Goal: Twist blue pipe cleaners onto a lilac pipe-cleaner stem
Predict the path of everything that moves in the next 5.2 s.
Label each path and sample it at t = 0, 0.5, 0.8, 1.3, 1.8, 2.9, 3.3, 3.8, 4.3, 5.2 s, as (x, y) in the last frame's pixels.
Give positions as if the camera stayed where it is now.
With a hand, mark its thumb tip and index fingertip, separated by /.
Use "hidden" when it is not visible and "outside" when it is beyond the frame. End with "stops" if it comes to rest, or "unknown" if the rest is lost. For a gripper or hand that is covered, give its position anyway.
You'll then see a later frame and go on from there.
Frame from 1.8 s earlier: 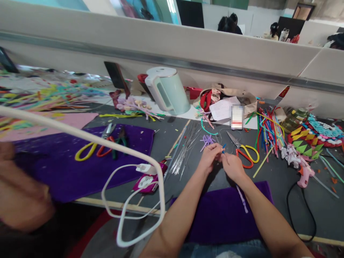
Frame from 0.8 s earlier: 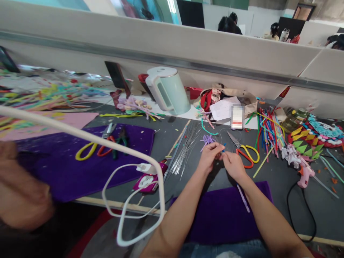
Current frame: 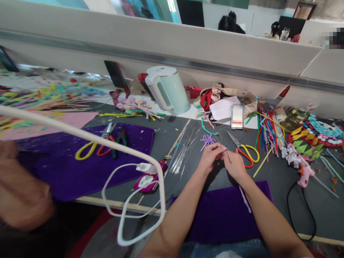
blue and lilac pipe-cleaner stem: (239, 186) (243, 175) (243, 177) (237, 186) (241, 177) (242, 178) (239, 187) (241, 177) (239, 188) (235, 186)

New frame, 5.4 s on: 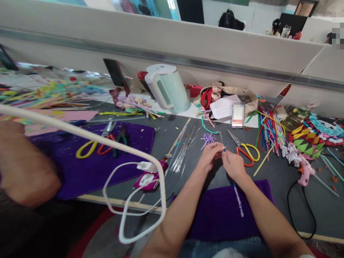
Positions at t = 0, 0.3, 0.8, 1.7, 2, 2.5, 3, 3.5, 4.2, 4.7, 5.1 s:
blue and lilac pipe-cleaner stem: (234, 184) (241, 177) (238, 188) (237, 183) (240, 190) (236, 183) (237, 187) (240, 190) (235, 180) (235, 184) (239, 191)

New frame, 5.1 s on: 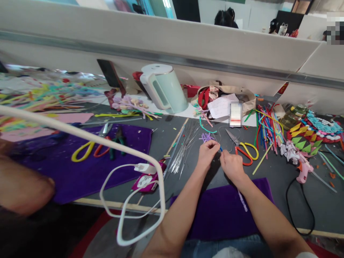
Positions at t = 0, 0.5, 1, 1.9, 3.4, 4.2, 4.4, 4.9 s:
blue and lilac pipe-cleaner stem: (238, 190) (241, 172) (236, 180) (234, 174) (230, 139) (217, 175) stops
left hand: (220, 146)/(219, 148) (220, 143)/(217, 147) (221, 144)/(220, 145) (220, 142)/(219, 143) (205, 138)/(206, 137) (229, 150)/(229, 150) (232, 154)/(229, 153) (230, 152)/(229, 155)
right hand: (223, 154)/(224, 157) (225, 148)/(216, 154) (222, 151)/(216, 155) (225, 145)/(215, 154) (242, 142)/(239, 139) (232, 144)/(231, 144) (235, 143)/(233, 144) (232, 147)/(232, 147)

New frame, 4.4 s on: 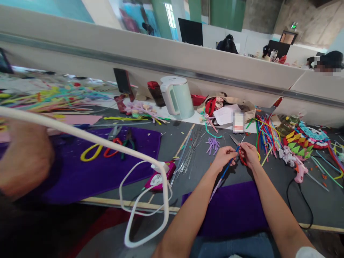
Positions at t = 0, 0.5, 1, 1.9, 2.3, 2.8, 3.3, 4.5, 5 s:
blue and lilac pipe-cleaner stem: (225, 172) (224, 172) (223, 170) (227, 166) (235, 160) (240, 155) (242, 151) (233, 147) (234, 149)
left hand: (239, 154)/(236, 154) (237, 153)/(236, 155) (237, 151)/(236, 152) (234, 148)/(235, 148) (238, 153)/(242, 152) (242, 156)/(243, 151) (240, 155)/(242, 150) (227, 147)/(230, 146) (228, 148)/(227, 154)
right hand: (242, 144)/(240, 146) (239, 148)/(239, 149) (239, 147)/(239, 147) (240, 143)/(237, 143) (247, 140)/(246, 142) (256, 139)/(256, 139) (257, 140)/(257, 139) (255, 140)/(254, 140) (259, 140)/(259, 136)

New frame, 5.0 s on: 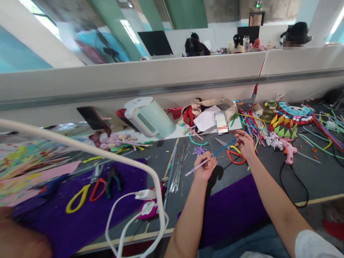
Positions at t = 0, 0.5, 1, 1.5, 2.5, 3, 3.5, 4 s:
blue and lilac pipe-cleaner stem: (215, 154) (212, 152) (213, 171) (218, 172) (223, 172) (218, 170) (219, 172) (223, 169)
blue pipe cleaner: hidden hidden hidden hidden (265, 123) (285, 135) (268, 162) (259, 140)
left hand: (208, 155)/(208, 161) (204, 153)/(206, 156) (222, 155)/(222, 148) (217, 152)/(215, 148) (220, 153)/(219, 152) stops
right hand: (239, 137)/(239, 132) (240, 134)/(240, 134) (232, 139)/(231, 140) (250, 139)/(250, 137) (286, 132)/(281, 134) (286, 134)/(285, 136) (244, 133)/(247, 134) (229, 138)/(228, 138)

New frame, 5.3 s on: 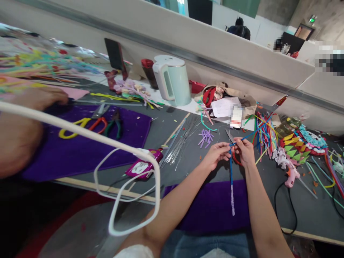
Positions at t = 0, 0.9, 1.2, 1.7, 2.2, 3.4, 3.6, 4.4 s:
blue and lilac pipe-cleaner stem: (231, 176) (232, 177) (232, 178) (232, 180) (233, 178) (227, 177) (228, 177) (217, 175)
blue pipe cleaner: (258, 134) (261, 133) (260, 132) (258, 131) (258, 129) (249, 127) (254, 126) (267, 141)
right hand: (238, 140)/(235, 140) (237, 139)/(235, 139) (236, 139)/(234, 139) (236, 140)/(234, 139) (236, 140)/(234, 139) (233, 141)/(234, 145) (233, 141)/(233, 146) (230, 143)/(228, 146)

